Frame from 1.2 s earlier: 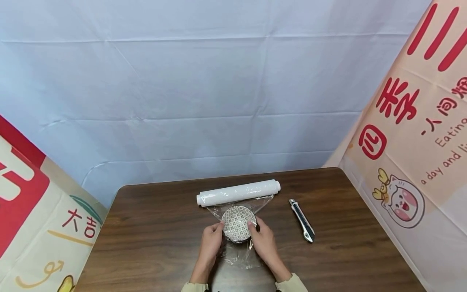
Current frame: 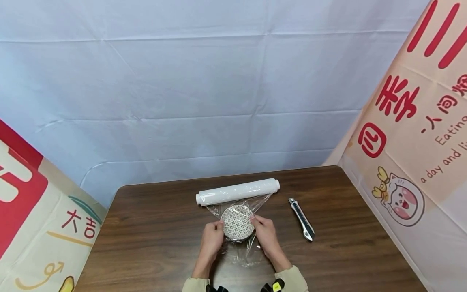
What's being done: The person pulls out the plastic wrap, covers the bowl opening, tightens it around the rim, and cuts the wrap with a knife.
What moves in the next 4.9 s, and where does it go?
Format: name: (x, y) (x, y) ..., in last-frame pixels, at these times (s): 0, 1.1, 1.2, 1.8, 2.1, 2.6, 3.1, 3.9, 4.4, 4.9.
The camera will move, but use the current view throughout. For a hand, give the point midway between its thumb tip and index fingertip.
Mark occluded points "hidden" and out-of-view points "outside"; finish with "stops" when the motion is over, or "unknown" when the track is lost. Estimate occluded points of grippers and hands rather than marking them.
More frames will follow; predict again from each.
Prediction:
left hand: (227, 226) (231, 221) (231, 221) (230, 221) (230, 221) (227, 223) (218, 233) (209, 237) (211, 233) (225, 243)
right hand: (255, 214) (252, 218) (252, 217) (252, 215) (252, 215) (252, 215) (265, 227) (274, 229) (272, 223) (266, 234)

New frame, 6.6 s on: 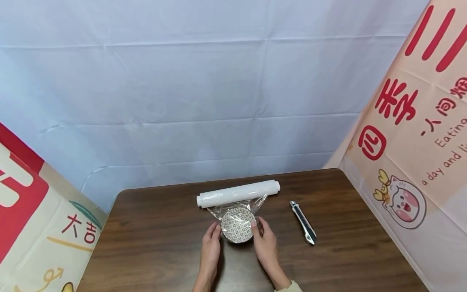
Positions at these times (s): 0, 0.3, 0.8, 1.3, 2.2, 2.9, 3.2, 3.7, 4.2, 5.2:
left hand: (222, 223) (228, 220) (227, 220) (233, 218) (231, 218) (231, 218) (234, 219) (232, 217) (231, 218) (235, 224)

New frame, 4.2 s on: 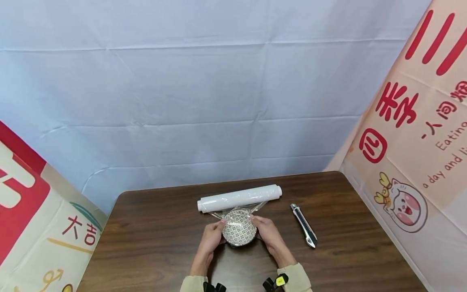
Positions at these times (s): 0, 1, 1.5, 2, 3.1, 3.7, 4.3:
left hand: (231, 220) (235, 226) (238, 230) (232, 235) (231, 229) stops
right hand: (255, 217) (255, 216) (255, 216) (261, 225) (259, 226) stops

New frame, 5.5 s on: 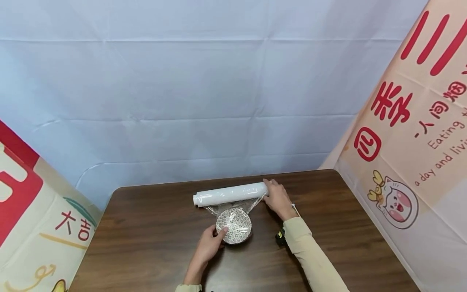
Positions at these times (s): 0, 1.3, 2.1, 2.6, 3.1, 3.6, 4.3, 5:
patterned ceramic bowl: (233, 226) (234, 241) (233, 237) stops
black and silver utility knife: (298, 217) (298, 217) (298, 220) (297, 223) (295, 219) (283, 202) (243, 190) (222, 194)
left hand: (232, 228) (233, 242) (207, 201) (208, 194) (211, 192) (210, 191) (209, 192) (208, 195)
right hand: (270, 188) (265, 183) (281, 187) (299, 211) (300, 220) (284, 200) (248, 190) (231, 195)

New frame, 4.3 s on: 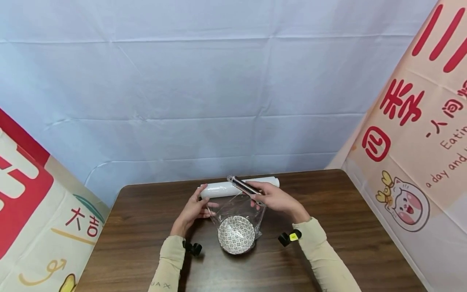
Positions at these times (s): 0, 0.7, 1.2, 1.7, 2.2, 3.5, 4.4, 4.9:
black and silver utility knife: (247, 188) (226, 192) (221, 192) (220, 191) (216, 193) (215, 191) (224, 189) (227, 189)
right hand: (252, 189) (235, 193) (229, 192) (227, 192) (220, 194) (224, 193) (232, 191) (233, 192)

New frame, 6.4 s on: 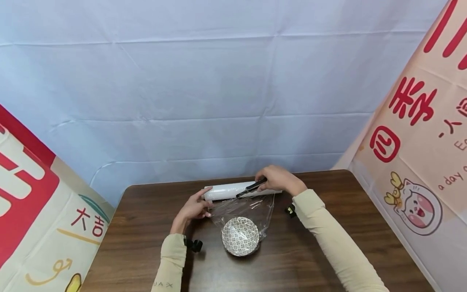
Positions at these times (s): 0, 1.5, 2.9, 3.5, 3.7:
black and silver utility knife: (252, 187) (251, 183) (269, 184) (284, 183) (284, 183)
left hand: (217, 194) (243, 188) (241, 192) stops
right hand: (262, 188) (260, 184) (280, 186) (294, 184) (296, 185)

